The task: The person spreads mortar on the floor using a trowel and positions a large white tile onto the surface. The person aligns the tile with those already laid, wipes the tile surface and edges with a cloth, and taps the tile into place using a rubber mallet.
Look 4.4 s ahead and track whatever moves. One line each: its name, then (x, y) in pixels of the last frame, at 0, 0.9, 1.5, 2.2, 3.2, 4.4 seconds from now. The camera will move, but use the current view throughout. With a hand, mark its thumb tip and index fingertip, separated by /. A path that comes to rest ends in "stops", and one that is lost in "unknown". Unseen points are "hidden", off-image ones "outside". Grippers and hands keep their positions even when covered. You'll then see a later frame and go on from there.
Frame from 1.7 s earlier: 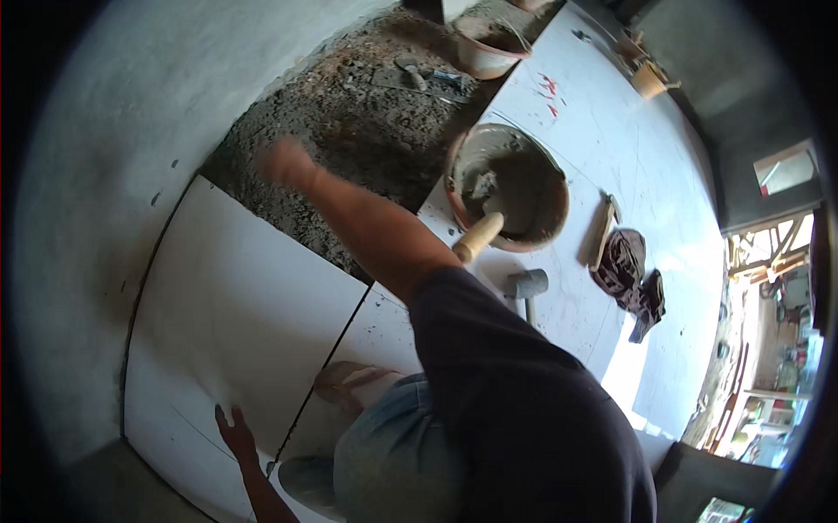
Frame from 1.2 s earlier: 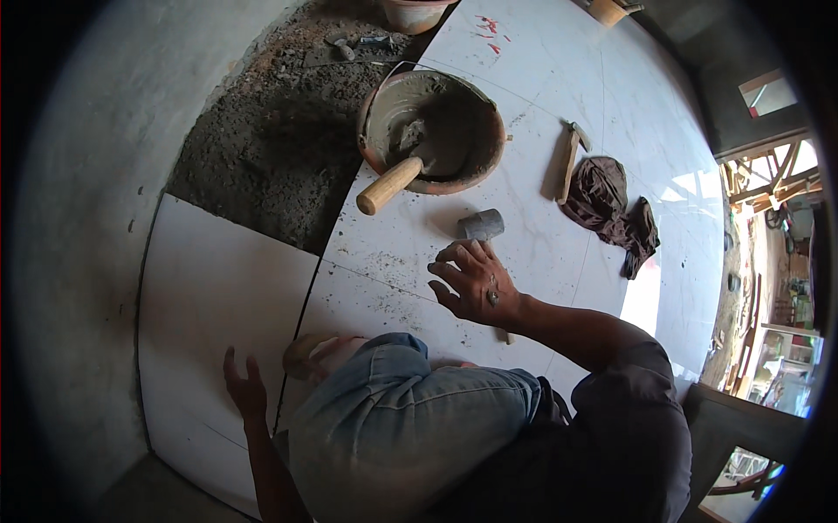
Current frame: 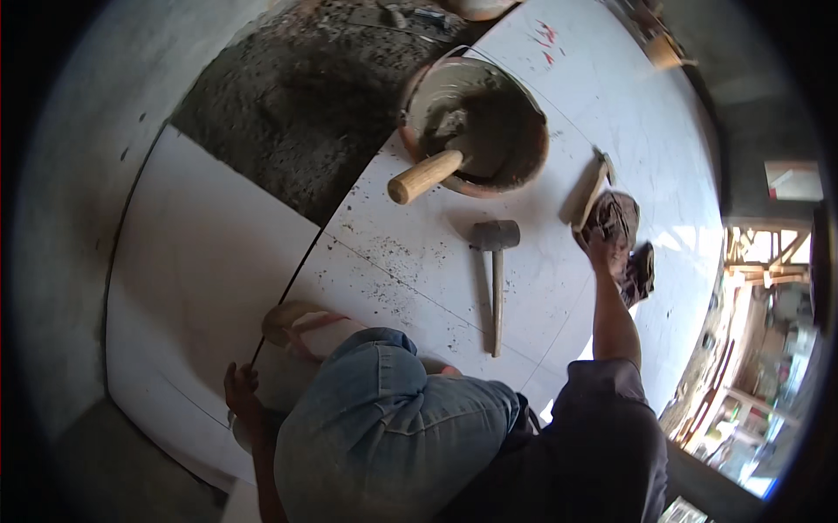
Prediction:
dark brown and teal cloth: (618, 238) (347, 275) (189, 353) (175, 385) (271, 409) (285, 483)
rubber mallet with wooden handle: (496, 264) hidden hidden hidden hidden (471, 253)
left hand: (236, 372)/(234, 363) (324, 316)/(344, 268) (164, 343)/(155, 317) (222, 388)/(199, 358) (262, 404)/(237, 383) (256, 494)/(264, 489)
right hand: (589, 229)/(611, 228) (382, 292)/(384, 249) (219, 349)/(217, 306) (175, 393)/(164, 345) (400, 264)/(393, 246) (414, 276)/(436, 278)

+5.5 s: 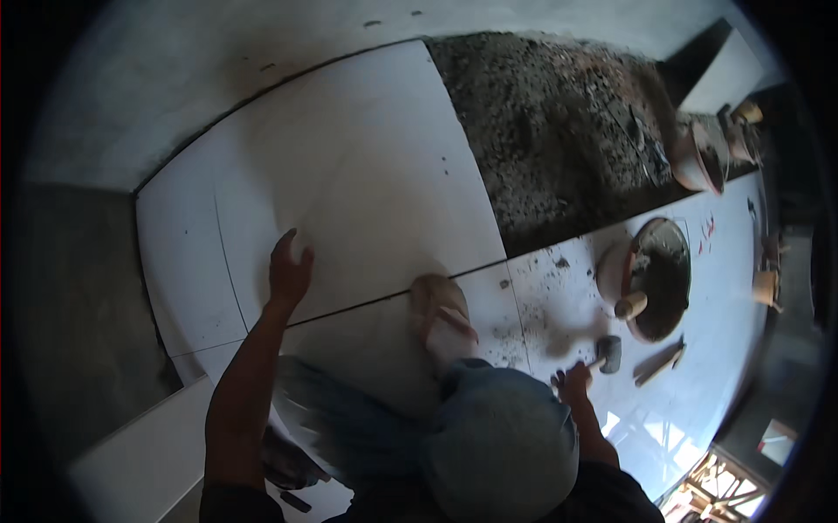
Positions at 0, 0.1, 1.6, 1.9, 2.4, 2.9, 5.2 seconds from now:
rubber mallet with wooden handle: (597, 361) (595, 376) (361, 107) (366, 101) (531, 199) (525, 221) (517, 208)
left hand: (308, 255)/(292, 239) (316, 239)/(294, 221) (332, 156)/(302, 149) (339, 161)/(309, 150) (326, 195)/(293, 177) (324, 195)/(293, 177) unknown
right hand: (573, 364)/(568, 367) (571, 394)/(578, 392) (384, 122)/(399, 135) (386, 124)/(409, 129) (546, 222)/(552, 244) (535, 238)/(544, 259) (455, 317)/(468, 320)

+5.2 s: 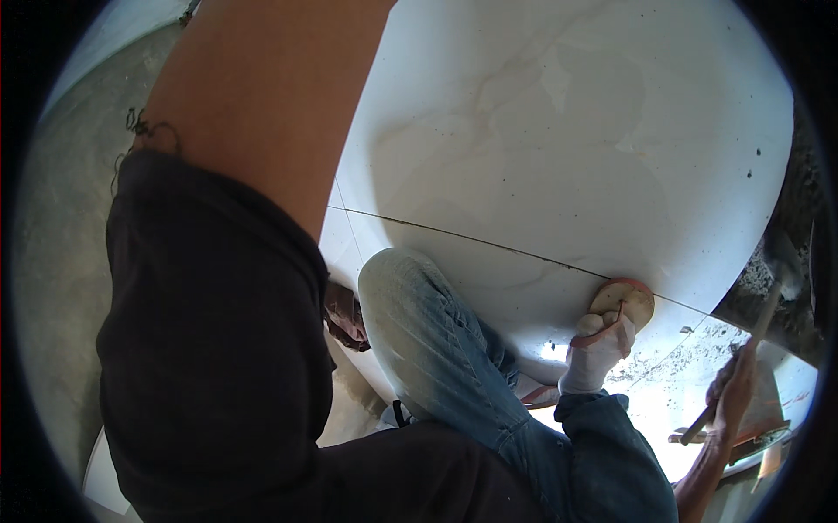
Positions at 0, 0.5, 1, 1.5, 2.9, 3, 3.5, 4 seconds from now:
rubber mallet with wooden handle: (766, 314) (797, 292) (669, 6) outside (624, 393) stops
orange bucket of mortar: (757, 412) (757, 412) (757, 412) (757, 412) (757, 412) (757, 412) (750, 405) (730, 436)
right hand: (620, 315)/(628, 321) (749, 329)/(741, 342) (712, 107)/(723, 125) (601, 47)/(639, 59) (636, 391)/(632, 383) (661, 398)/(660, 389) (726, 449)/(728, 420) unknown

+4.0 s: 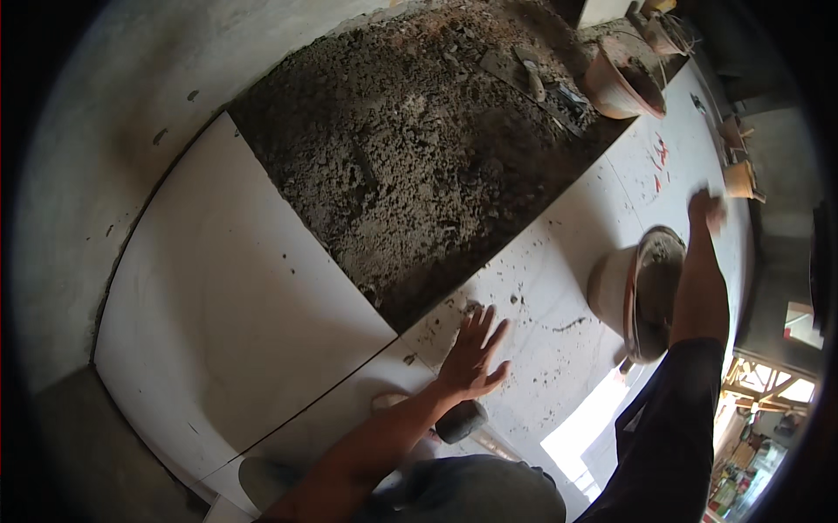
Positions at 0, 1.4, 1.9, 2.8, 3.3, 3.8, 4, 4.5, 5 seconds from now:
metal putty knife: hidden (239, 306) (230, 461) (305, 410) (418, 322) (465, 134) (265, 310) (226, 461) (261, 438)
left hand: (507, 367)/(507, 323) (429, 503)/(459, 469) (294, 505)/(290, 522) stops
right hand: (691, 180)/(704, 189) (280, 324)/(293, 308) (239, 458)/(229, 448) (323, 414)/(311, 402) (444, 323)/(418, 313) (496, 187)/(494, 152) (309, 325)/(297, 306) (232, 459)/(227, 447) (273, 439)/(262, 425)

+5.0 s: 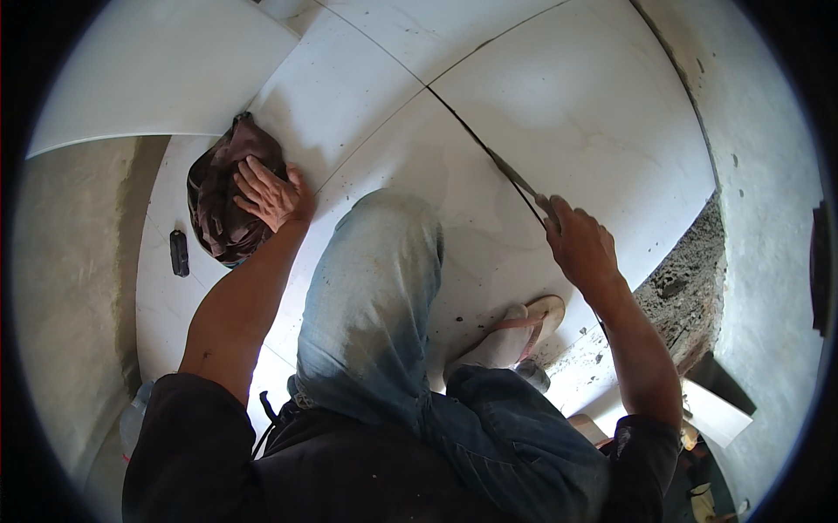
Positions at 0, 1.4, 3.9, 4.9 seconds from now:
dark brown and teal cloth: (233, 191) (233, 191) (233, 191) (350, 77)
metal putty knife: (519, 182) (619, 358) hidden (627, 364)
left hand: (290, 165)/(247, 157) (594, 105)/(604, 79) (638, 63)/(637, 38) (418, 18)/(389, 23)
right hand: (550, 221)/(556, 202) (598, 362)/(605, 372) (671, 139)/(689, 145) (598, 366)/(600, 359)

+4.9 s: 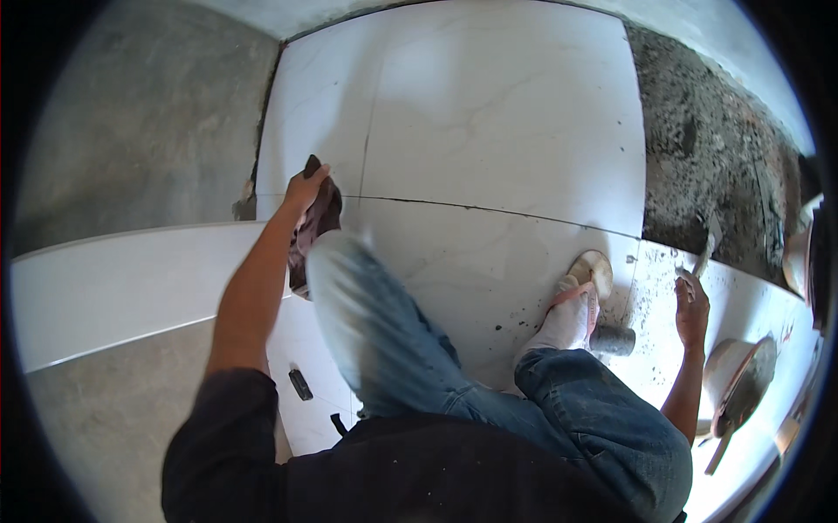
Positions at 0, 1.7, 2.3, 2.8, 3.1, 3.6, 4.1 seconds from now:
dark brown and teal cloth: (316, 225) (644, 340) (636, 358) (642, 348) stops
rubber mallet with wooden handle: (609, 343) (710, 361) (666, 365) stops
metal putty knife: (706, 251) (718, 236) (718, 236) (701, 216) (628, 233) (727, 248) (721, 233)
left hand: (324, 166)/(321, 177) (616, 187)/(617, 158) (577, 403)/(585, 398) (496, 209)/(501, 208) (510, 212)/(514, 212) (549, 234)/(545, 210) (665, 320)/(676, 298)
right hand: (679, 280)/(683, 272) (690, 377)/(679, 393) (686, 350)/(702, 351) (701, 250)/(702, 231) (647, 260)/(637, 239) (738, 264)/(733, 253) (721, 261)/(729, 252)

